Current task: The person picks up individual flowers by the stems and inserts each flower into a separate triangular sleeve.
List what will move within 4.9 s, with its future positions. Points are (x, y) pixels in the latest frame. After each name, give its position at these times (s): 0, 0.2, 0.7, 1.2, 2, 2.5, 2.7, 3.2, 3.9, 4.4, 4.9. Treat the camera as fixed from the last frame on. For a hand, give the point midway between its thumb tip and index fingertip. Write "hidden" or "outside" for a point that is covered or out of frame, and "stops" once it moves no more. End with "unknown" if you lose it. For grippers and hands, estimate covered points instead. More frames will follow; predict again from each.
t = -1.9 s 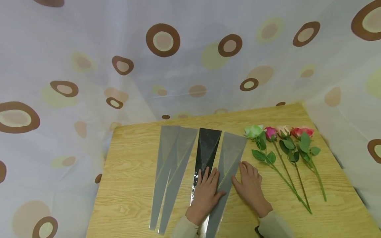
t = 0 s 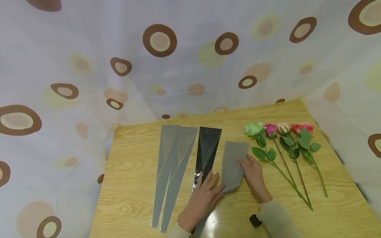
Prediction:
gray translucent triangular flower sleeve: (228, 184) (226, 185) (221, 182) (223, 185) (224, 187) (225, 186) (231, 168) (222, 187) (211, 181) (210, 181) (215, 181)
left hand: (227, 187) (222, 187) (219, 183) (226, 162) (234, 157) (235, 155) (234, 156) (235, 155) (229, 154) (231, 156) (233, 150)
right hand: (245, 154) (245, 151) (244, 152) (241, 156) (239, 159) (238, 160) (239, 159) (243, 159) (245, 161) (244, 157) (243, 159)

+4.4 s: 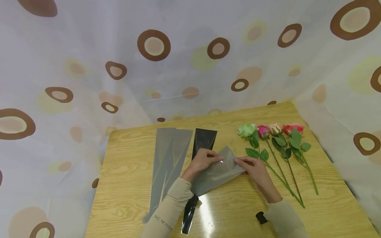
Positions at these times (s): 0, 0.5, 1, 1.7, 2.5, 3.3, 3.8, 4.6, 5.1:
gray translucent triangular flower sleeve: (205, 182) (210, 182) (209, 181) (209, 181) (191, 177) stops
left hand: (226, 157) (227, 151) (233, 158) (233, 160) (231, 162) (232, 164) (231, 165) (230, 164) (229, 162)
right hand: (238, 158) (237, 160) (237, 161) (235, 162) (238, 159) (242, 159) (239, 163) (251, 158) (265, 158)

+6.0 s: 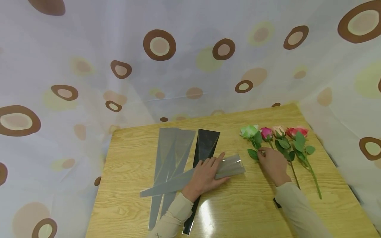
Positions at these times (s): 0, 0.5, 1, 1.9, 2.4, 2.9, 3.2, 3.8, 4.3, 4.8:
gray translucent triangular flower sleeve: (190, 178) (190, 179) (190, 179) (185, 180) (181, 181) (182, 181) (183, 180) (185, 178) stops
pale green rose with leafy stem: (260, 154) (259, 153) (262, 142) hidden hidden (264, 140) (255, 145) (243, 151) (237, 154) (237, 154)
left hand: (230, 164) (230, 164) (229, 164) (222, 163) (218, 162) (220, 161) (221, 161) (223, 160) stops
right hand: (259, 150) (259, 151) (261, 137) unknown

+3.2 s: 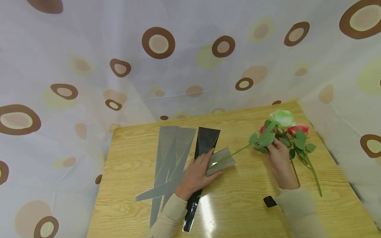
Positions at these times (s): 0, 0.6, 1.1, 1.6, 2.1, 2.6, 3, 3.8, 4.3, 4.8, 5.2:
pale green rose with leafy stem: (255, 143) (243, 149) (236, 152) (237, 152) (237, 153) (237, 154) (239, 154) (238, 155) (235, 156) (233, 157) (232, 158)
right hand: (268, 135) (253, 139) (248, 143) (248, 143) (248, 143) (248, 144) (250, 145) (248, 145) (246, 147) (245, 149) (245, 151)

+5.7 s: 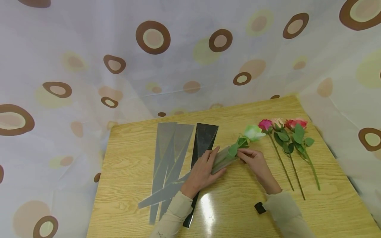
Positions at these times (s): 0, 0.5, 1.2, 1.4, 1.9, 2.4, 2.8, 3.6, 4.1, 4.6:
gray translucent triangular flower sleeve: (188, 178) (188, 178) (188, 178) (188, 178) (188, 180) (207, 180) stops
pale green rose with leafy stem: (229, 157) (227, 158) (227, 159) (227, 159) (226, 160) (224, 164) (222, 165) (220, 167) stops
left hand: (226, 156) (227, 157) (227, 157) (227, 157) (226, 155) (219, 153) (217, 152) (219, 150) stops
right hand: (239, 150) (239, 150) (240, 149) (241, 149) (240, 150) (238, 151) (237, 153) (237, 156) (236, 161) (239, 160)

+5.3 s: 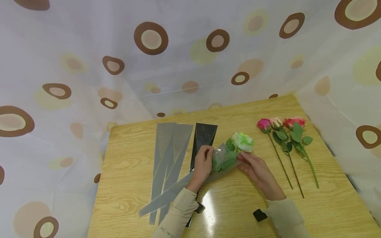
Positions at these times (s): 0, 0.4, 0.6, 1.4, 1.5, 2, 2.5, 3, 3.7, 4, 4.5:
right hand: (243, 152) (245, 150) (248, 146) (250, 146) (250, 147) (247, 151) (247, 152) (246, 154) (244, 153) (246, 149) (245, 147)

